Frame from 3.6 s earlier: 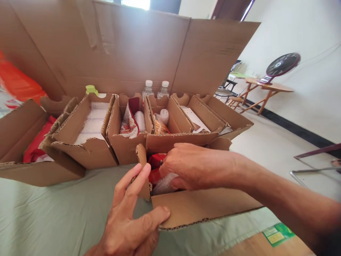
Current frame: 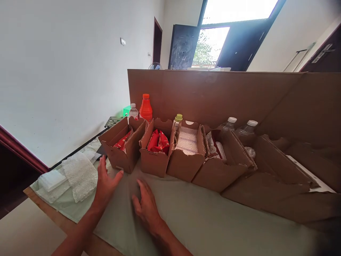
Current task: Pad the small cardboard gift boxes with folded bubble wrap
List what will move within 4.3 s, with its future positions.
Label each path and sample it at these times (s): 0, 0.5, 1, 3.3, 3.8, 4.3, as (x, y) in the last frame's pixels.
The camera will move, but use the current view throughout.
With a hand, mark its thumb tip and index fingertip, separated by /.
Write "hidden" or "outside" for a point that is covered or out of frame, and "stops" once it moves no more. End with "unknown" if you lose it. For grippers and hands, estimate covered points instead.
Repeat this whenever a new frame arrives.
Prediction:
open cardboard box with red packets: (124, 144) (128, 141) (133, 146) stops
left hand: (122, 167)/(105, 153) (135, 159)/(113, 145) (133, 164)/(113, 146) unknown
right hand: (136, 196)/(135, 178) (136, 197)/(133, 179) (135, 199)/(133, 182) (145, 188)/(145, 182) unknown

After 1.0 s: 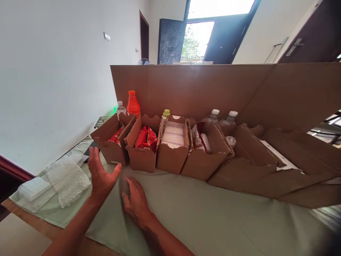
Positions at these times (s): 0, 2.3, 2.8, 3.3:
right hand: (125, 195)/(122, 179) (136, 184)/(135, 178) unknown

